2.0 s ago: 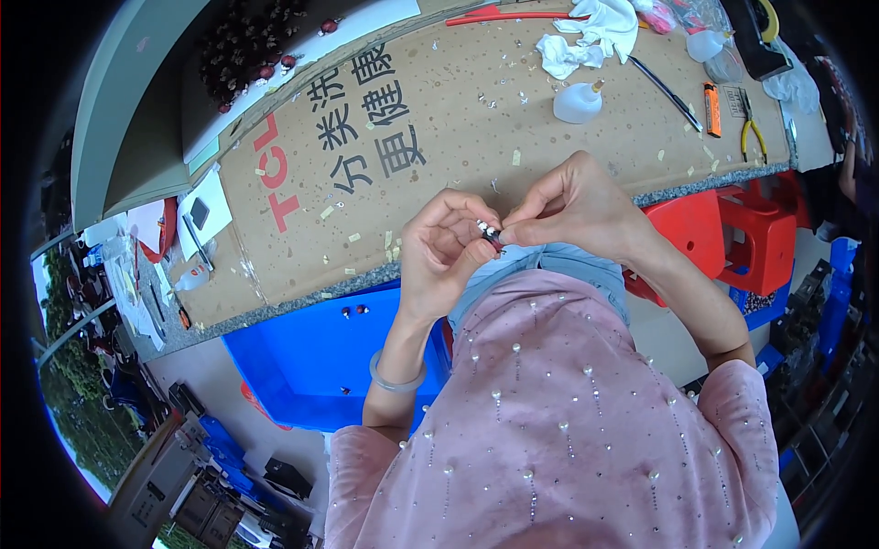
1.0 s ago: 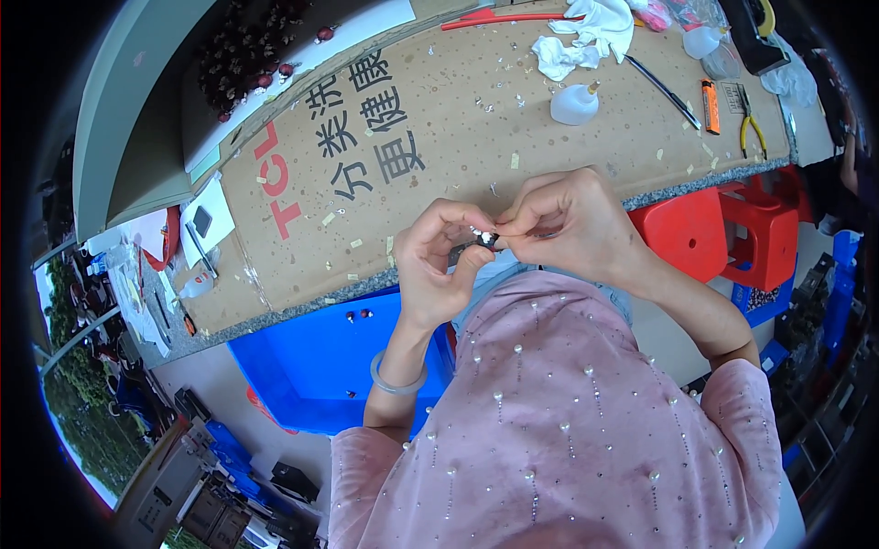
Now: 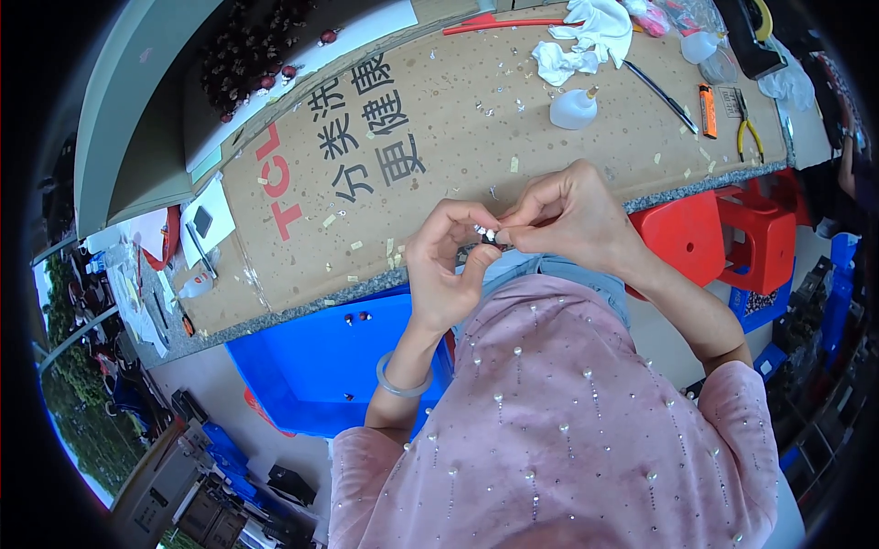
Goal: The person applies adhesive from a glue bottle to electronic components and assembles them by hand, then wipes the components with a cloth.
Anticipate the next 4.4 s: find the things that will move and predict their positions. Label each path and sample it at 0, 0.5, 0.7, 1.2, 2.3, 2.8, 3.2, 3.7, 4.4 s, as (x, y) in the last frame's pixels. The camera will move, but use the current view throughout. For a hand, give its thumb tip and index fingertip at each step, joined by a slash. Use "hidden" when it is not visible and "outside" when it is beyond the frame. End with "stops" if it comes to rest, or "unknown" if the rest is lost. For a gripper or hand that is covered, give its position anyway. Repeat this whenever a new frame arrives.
small dark red electronic component with metal tip: (489, 236) (472, 233) (429, 254) hidden hidden hidden hidden hidden hidden
small dark red electronic component with metal tip: hidden hidden hidden hidden (412, 169) (458, 211) (452, 212) (462, 212) (494, 236)
left hand: (499, 244)/(490, 223) (477, 238)/(464, 214) (436, 270)/(421, 245) (289, 280)/(278, 265) (414, 176)/(407, 147) (476, 223)/(451, 196) (468, 220)/(447, 194) (466, 225)/(453, 205) (491, 241)/(494, 205)
right hand: (514, 241)/(511, 233) (489, 218)/(488, 220) (482, 216)/(476, 215) (478, 226)/(473, 230) (480, 189)/(472, 160) (483, 212)/(475, 199) (493, 205)/(485, 191) (486, 212)/(475, 196) (578, 134)/(612, 97)

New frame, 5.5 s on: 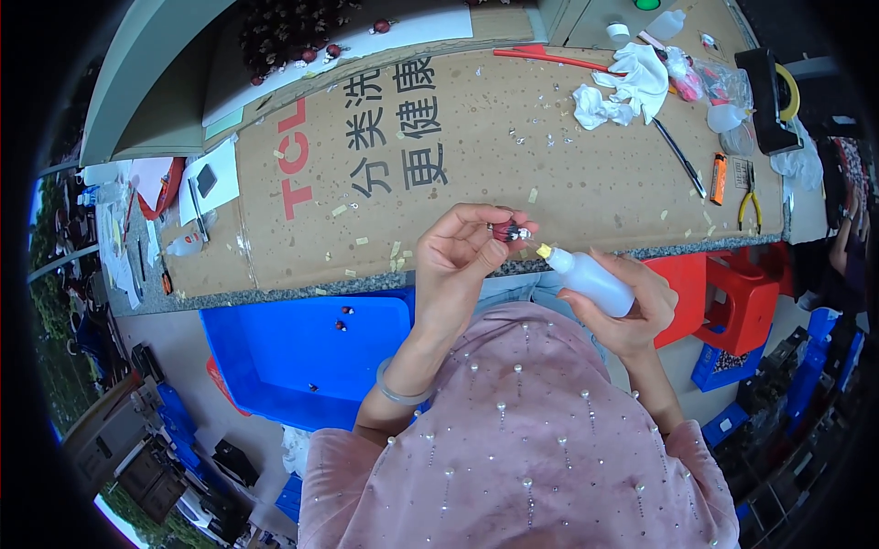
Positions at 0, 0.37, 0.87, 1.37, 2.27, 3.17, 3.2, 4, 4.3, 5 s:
translucent glue bottle with yellow nozzle: (592, 281) (589, 282) (585, 283) (585, 285) (592, 285) (583, 288) (584, 288) (596, 160) stops
crumpled white cloth: (599, 108) (599, 108) (599, 108) (599, 108) (599, 108) (599, 108) (599, 108) (599, 108) (599, 108) (558, 233)
left hand: (508, 241)/(507, 216) (504, 244)/(504, 217) (499, 242)/(504, 214) (499, 242)/(504, 214) (504, 239)/(506, 209) (508, 242)/(502, 211) (508, 242)/(501, 210) (496, 228)/(506, 197) (484, 225)/(492, 197) (516, 238)/(513, 217)
right hand: (567, 291)/(599, 249) (564, 292)/(595, 250) (570, 288)/(595, 254) (569, 288)/(593, 253) (574, 289)/(601, 254) (570, 292)/(594, 257) (570, 292)/(594, 257) (587, 171)/(599, 137) (635, 131)/(631, 94) (545, 235)/(550, 217)

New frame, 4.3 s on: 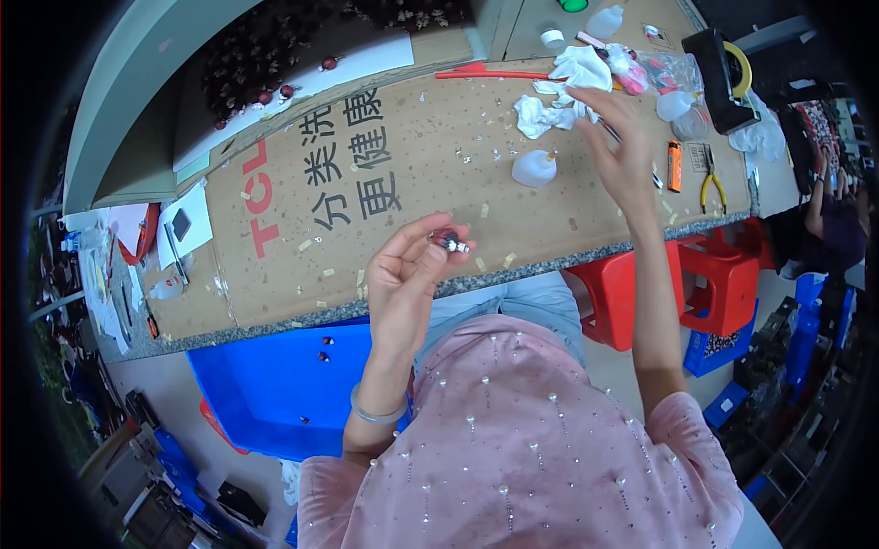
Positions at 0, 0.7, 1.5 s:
small dark red electronic component with metal tip: (448, 240) (466, 247) (386, 261)
crumpled white cloth: (544, 117) (506, 243) (421, 177)
left hand: (439, 243)/(446, 216) (471, 252)/(466, 232) (389, 268)/(381, 246)
right hand: (583, 134)/(575, 98) (497, 246)/(500, 229) (458, 177)/(434, 148)

